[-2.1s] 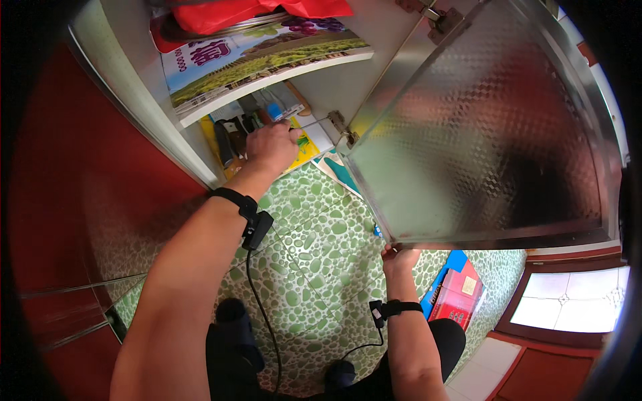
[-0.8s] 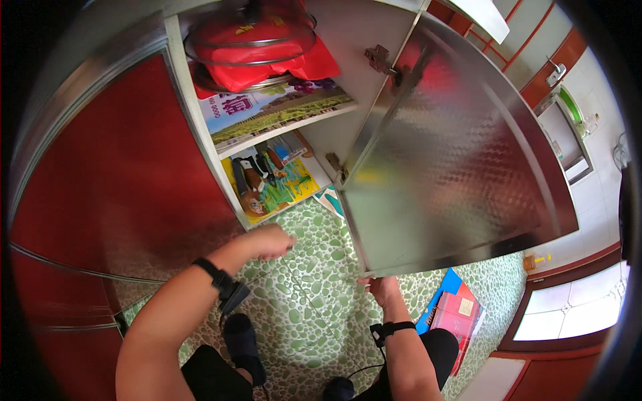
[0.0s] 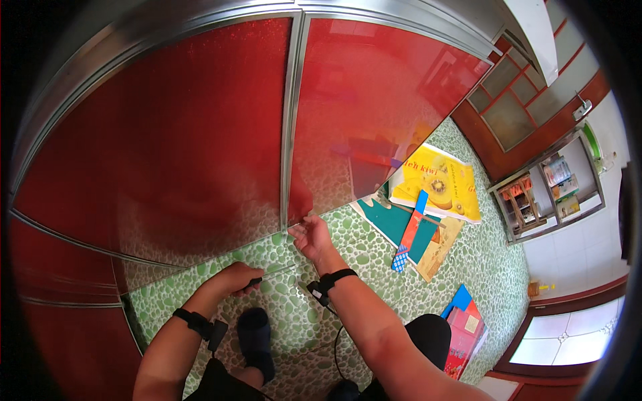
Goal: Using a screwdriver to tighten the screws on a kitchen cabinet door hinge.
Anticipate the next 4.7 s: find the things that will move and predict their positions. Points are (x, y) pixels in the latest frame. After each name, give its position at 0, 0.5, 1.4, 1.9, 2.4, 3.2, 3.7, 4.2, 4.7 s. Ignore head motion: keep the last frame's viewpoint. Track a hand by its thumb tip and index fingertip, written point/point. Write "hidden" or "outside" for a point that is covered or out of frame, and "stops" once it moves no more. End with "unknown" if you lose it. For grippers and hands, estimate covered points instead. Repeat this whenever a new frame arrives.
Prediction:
black-handled screwdriver: (261, 279) (264, 274) (254, 277) (256, 275) (254, 276) (248, 277) stops
red cabinet door with metal frame and silver back: (366, 115) (363, 127) (366, 132) (364, 131) (361, 130) (357, 128) (358, 128) (355, 129) (367, 127)
left hand: (262, 269)/(255, 286) (266, 268)/(259, 283) (256, 271)/(251, 286) (258, 269)/(252, 285) (255, 270)/(250, 285) (250, 271)/(247, 287) stops
right hand: (305, 215)/(300, 218) (305, 221)/(302, 223) (302, 223)/(299, 221) (302, 221)/(300, 221) (299, 224)/(297, 223) (303, 223)/(297, 222) (307, 222)/(299, 221) (304, 221)/(297, 221) (332, 209)/(323, 205)

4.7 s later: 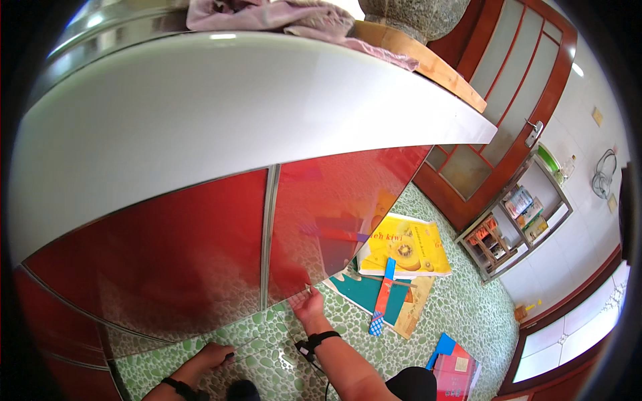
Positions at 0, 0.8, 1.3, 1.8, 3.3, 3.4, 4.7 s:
black-handled screwdriver: (234, 353) (236, 358) (232, 363) (234, 357) (235, 347) (237, 346) (303, 293)
red cabinet door with metal frame and silver back: (334, 209) (306, 214) (298, 208) (308, 208) (342, 210) (349, 209) (434, 252)
left hand: (233, 348)/(231, 361) (239, 350)/(237, 364) (237, 353)/(237, 367) (237, 348)/(235, 363) (234, 341)/(233, 356) (235, 341)/(233, 355) (302, 301)/(297, 300)
right hand: (308, 287)/(299, 284) (296, 298)/(285, 298) (280, 302)/(276, 304) (280, 304)/(278, 306) (284, 310)/(287, 311) (287, 312)/(289, 313) (341, 333)/(334, 336)

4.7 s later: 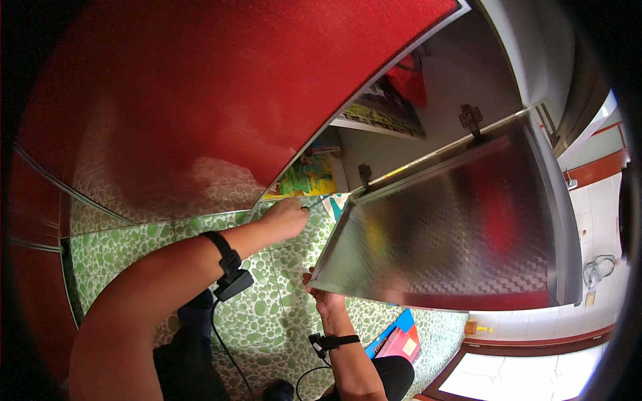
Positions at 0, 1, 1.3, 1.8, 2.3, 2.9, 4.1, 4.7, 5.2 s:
black-handled screwdriver: (308, 209) (334, 178) (334, 177) (335, 177) (336, 175) (337, 174) (335, 171) stops
red cabinet door with metal frame and silver back: (451, 229) (453, 240) (453, 241) (455, 242) (455, 241) (454, 242) (454, 243) (455, 248) (455, 250)
left hand: (304, 217)/(298, 214) (332, 180)/(329, 178) (332, 180)/(330, 176) (332, 181)/(330, 177) (330, 180)/(329, 178) (333, 173)/(329, 172) (331, 171)/(329, 169) stops
right hand: (327, 267)/(317, 267) (342, 277)/(332, 273) unknown

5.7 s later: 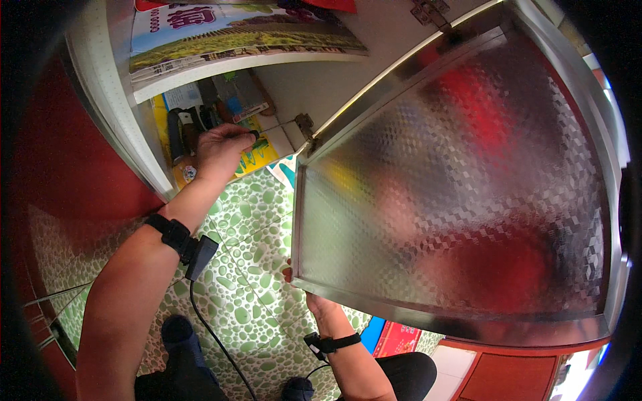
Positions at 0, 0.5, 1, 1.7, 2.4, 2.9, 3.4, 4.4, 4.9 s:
black-handled screwdriver: (258, 133) (259, 134) (258, 134) (257, 135) (256, 133) (257, 135) (254, 140) (248, 196) (188, 256)
red cabinet door with metal frame and silver back: (446, 188) (447, 189) (446, 190) (443, 193) (444, 191) (445, 191) (443, 198) (442, 192) (364, 88)
left hand: (251, 136)/(251, 132) (252, 137)/(252, 134) (253, 137)/(252, 133) (251, 136)/(250, 133) (251, 136)/(250, 133) (251, 136)/(251, 135) (246, 137)/(254, 145) (237, 195)/(243, 200) (184, 263)/(185, 263)
right hand: (304, 263)/(294, 260) (305, 261)/(296, 258) (302, 263)/(296, 258) (304, 263)/(297, 258) (304, 262)/(297, 258) (306, 261)/(297, 257) (305, 258)/(293, 254) (288, 250)/(278, 246) (241, 207)/(225, 215)

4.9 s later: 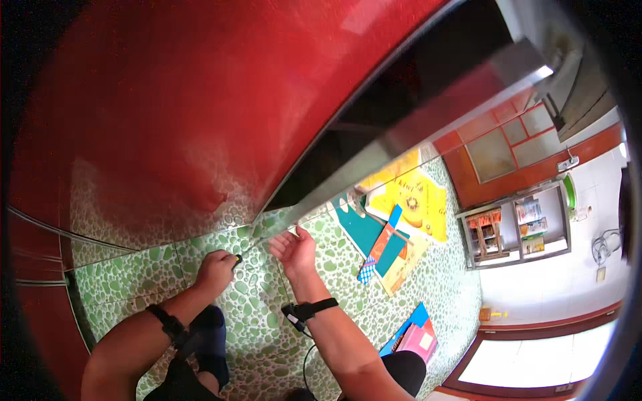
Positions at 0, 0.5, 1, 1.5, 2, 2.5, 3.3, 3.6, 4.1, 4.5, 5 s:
black-handled screwdriver: (239, 258) (235, 257) (233, 259) (241, 259) hidden hidden (250, 277) (251, 278) (251, 273) (246, 272) (257, 267)
red cabinet door with metal frame and silver back: (411, 150) (388, 134) (377, 123) (368, 129) (341, 144) (324, 103) (334, 110) (333, 114) (339, 121) (346, 136) (399, 191)
left hand: (234, 262)/(233, 263) (232, 256)/(232, 264) (229, 256)/(229, 264) (240, 256)/(237, 263) (276, 299)/(272, 297) (268, 303)/(262, 301) (262, 277)/(253, 282) (261, 274)/(252, 279) (258, 270)/(252, 277) (246, 267)/(243, 277) (255, 262)/(252, 272)
right hand: (296, 227)/(281, 231) (293, 215)/(277, 219) (291, 211)/(282, 212) (289, 212)/(284, 215) (277, 212)/(270, 213) (278, 217)/(269, 216) (273, 217)/(266, 218) (270, 218)/(264, 217) (271, 224)/(267, 226) (295, 223)/(269, 224) (310, 242)/(283, 241)

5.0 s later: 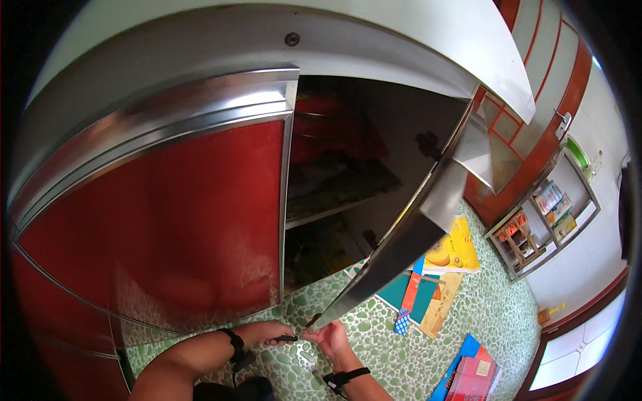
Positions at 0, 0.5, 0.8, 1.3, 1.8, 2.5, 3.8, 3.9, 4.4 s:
black-handled screwdriver: (294, 339) (305, 341) (317, 327) (336, 277) (341, 261) (338, 254) (336, 245) (331, 244) (330, 248)
red cabinet door with metal frame and silver back: (406, 241) (456, 244) (473, 246) (471, 252) (468, 262) stops
left hand: (292, 335)/(291, 344) (309, 337)/(300, 345) (316, 323)/(306, 330) (328, 282)/(325, 290) (334, 263)/(335, 275) (337, 261)/(332, 265) (331, 244)/(329, 246) (328, 242)/(326, 245) (327, 253)/(320, 250)
right hand: (335, 309)/(312, 313) (348, 327)/(339, 336) (360, 329)/(351, 339) (369, 325)/(355, 336) (375, 325)/(358, 334) stops

